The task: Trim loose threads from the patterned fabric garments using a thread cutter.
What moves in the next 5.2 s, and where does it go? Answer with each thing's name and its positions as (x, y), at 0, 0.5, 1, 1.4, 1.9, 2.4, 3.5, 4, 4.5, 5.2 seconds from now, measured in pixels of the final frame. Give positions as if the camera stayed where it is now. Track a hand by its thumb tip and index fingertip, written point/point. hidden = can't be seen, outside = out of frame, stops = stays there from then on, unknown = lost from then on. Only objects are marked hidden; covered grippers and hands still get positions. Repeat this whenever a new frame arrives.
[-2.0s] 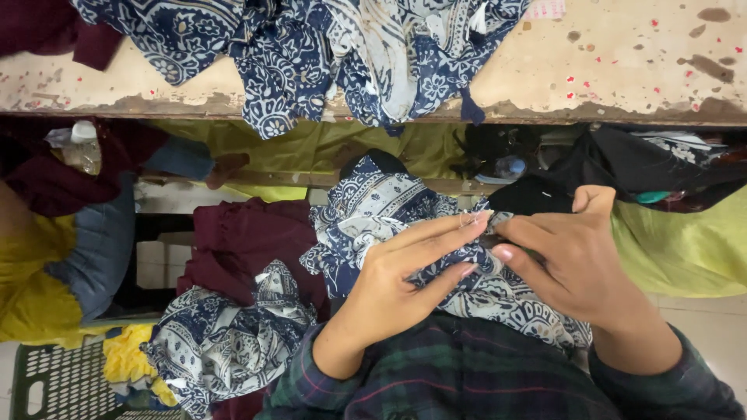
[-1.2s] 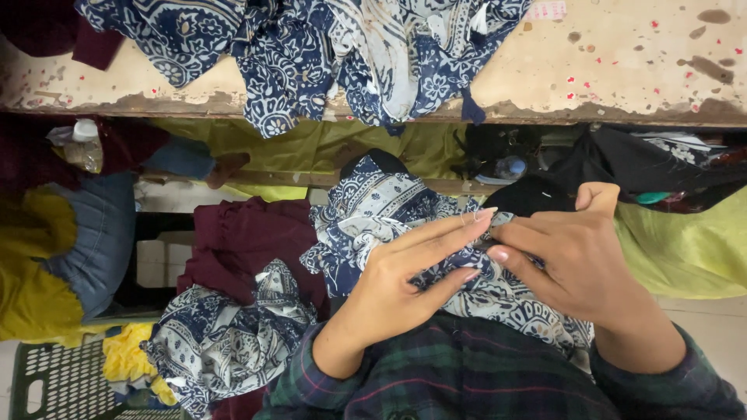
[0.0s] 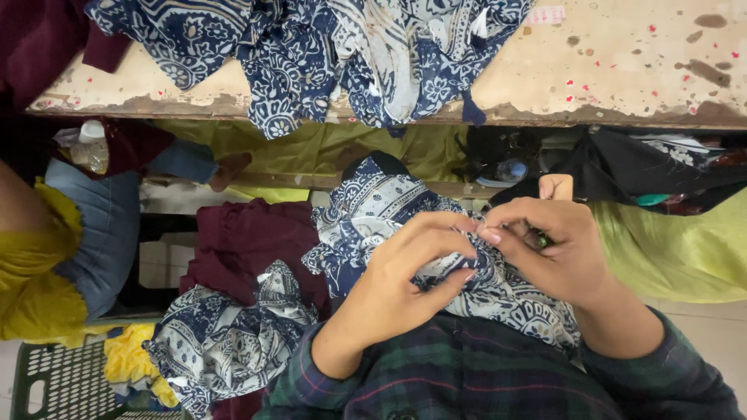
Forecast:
green and black thread cutter: (535, 237) (503, 236) (485, 242) (525, 246) (556, 241) (562, 246) (555, 256) (530, 280) (539, 252) (510, 240)
left hand: (470, 268)/(477, 258) (466, 268)/(477, 219) (468, 270)/(478, 219) (422, 247)/(403, 167) (483, 276)/(464, 258) (471, 258)/(432, 259) (479, 265)/(441, 261) (475, 265)/(440, 264) (488, 275)/(488, 251) (482, 274)/(492, 224)
right hand: (485, 232)/(485, 236) (501, 243)/(489, 238) (492, 246)/(499, 257) (487, 259)/(494, 262) (509, 249)/(506, 247) (504, 241)/(498, 230) (515, 244)/(511, 246) (476, 263)/(480, 239) (510, 226)/(504, 242) (508, 248)/(503, 246)

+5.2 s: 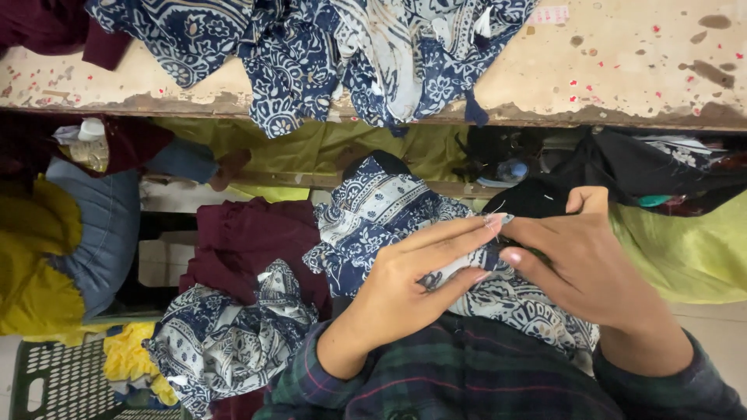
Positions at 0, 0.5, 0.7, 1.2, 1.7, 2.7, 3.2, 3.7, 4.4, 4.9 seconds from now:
navy and white patterned garment: (455, 264) (454, 264) (453, 262) (454, 263) (469, 258) (479, 251) (487, 249) (499, 251) (483, 260) (481, 263)
green and black thread cutter: (511, 241) (522, 246) (527, 247) (550, 258) (603, 250) hidden hidden hidden (587, 258) (528, 240)
left hand: (484, 275)/(495, 226) (484, 277)/(490, 220) (478, 268)/(471, 199) (488, 264)/(504, 228) (446, 270)/(438, 278) (371, 269)/(369, 279) (448, 223)/(447, 192) (512, 267)/(460, 263) (514, 276)/(489, 258) (506, 276)/(511, 211)
right hand: (509, 249)/(504, 247) (508, 252)/(496, 240) (496, 264)/(485, 246) (501, 269)/(504, 262) (548, 260)/(551, 252) outside unknown

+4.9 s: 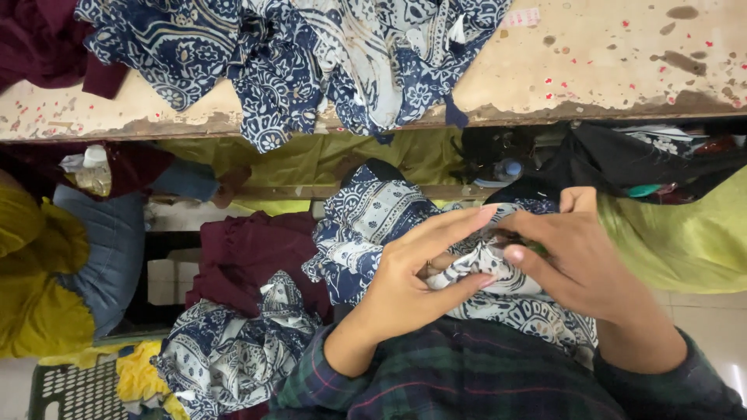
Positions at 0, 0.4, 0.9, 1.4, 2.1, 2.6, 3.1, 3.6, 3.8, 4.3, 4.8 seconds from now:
navy and white patterned garment: (465, 265) (462, 264) (459, 263) (459, 264) (455, 257) (459, 253) (450, 243) (448, 258) stops
green and black thread cutter: (514, 239) (516, 242) (518, 250) (526, 247) (646, 216) (652, 221) (571, 226) (541, 243) (562, 243) (544, 260) (526, 264)
left hand: (491, 276)/(489, 212) (488, 275)/(486, 210) (486, 272)/(483, 209) (482, 268)/(476, 199) (405, 267)/(399, 278) (434, 248)/(435, 225) (461, 251)/(415, 254) (476, 268)/(440, 258) (483, 273)/(442, 259) (471, 277)/(430, 254) (473, 278)/(432, 253)
right hand: (510, 248)/(497, 237) (502, 246)/(494, 239) (499, 247)/(499, 241) (492, 266)/(485, 241) (601, 213)/(603, 204) (613, 212)/(617, 202) (523, 214)/(519, 196) (513, 226)/(491, 238) (514, 232)/(505, 228) (528, 267)/(531, 241) (519, 258)/(514, 251)

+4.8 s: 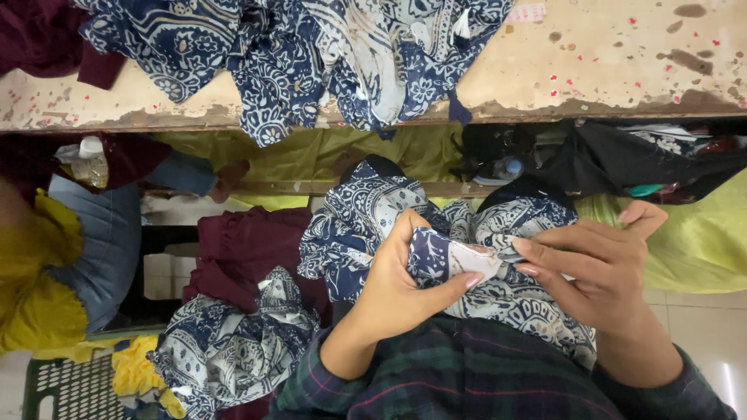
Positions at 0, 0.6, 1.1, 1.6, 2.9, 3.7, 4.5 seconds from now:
navy and white patterned garment: (451, 257) (451, 256) (451, 258) (444, 259) (444, 265) (461, 249) (483, 260)
green and black thread cutter: (528, 262) (526, 256) (551, 243) (532, 231) (488, 246) (717, 211) (637, 236)
left hand: (474, 276)/(434, 251) (479, 273)/(436, 253) (476, 270)/(462, 244) (468, 276)/(477, 215) (470, 282)/(475, 211) (401, 243)/(399, 253) (475, 242)/(482, 239)
right hand: (520, 257)/(515, 250) (496, 288)/(493, 230) (498, 232)/(499, 239) (518, 239)/(511, 221) (474, 252)/(485, 246) (675, 197)/(672, 207) (588, 227)/(581, 227)

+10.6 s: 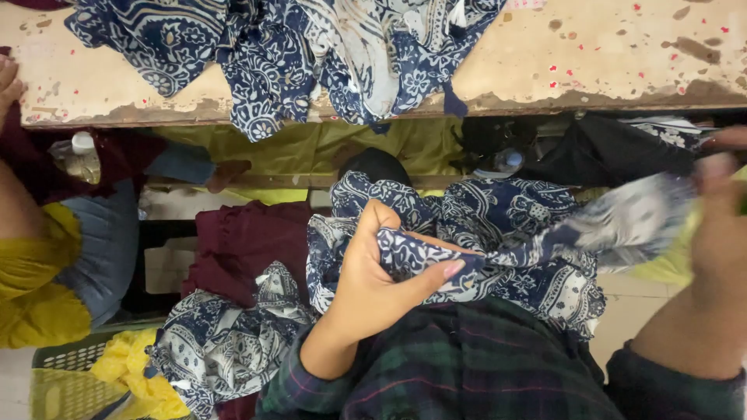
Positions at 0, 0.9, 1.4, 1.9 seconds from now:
left hand: (455, 268)/(398, 244) (474, 282)/(413, 249) stops
right hand: (675, 163)/(662, 159) (495, 268)/(488, 271) (505, 278)/(497, 264) (514, 270)/(497, 265)

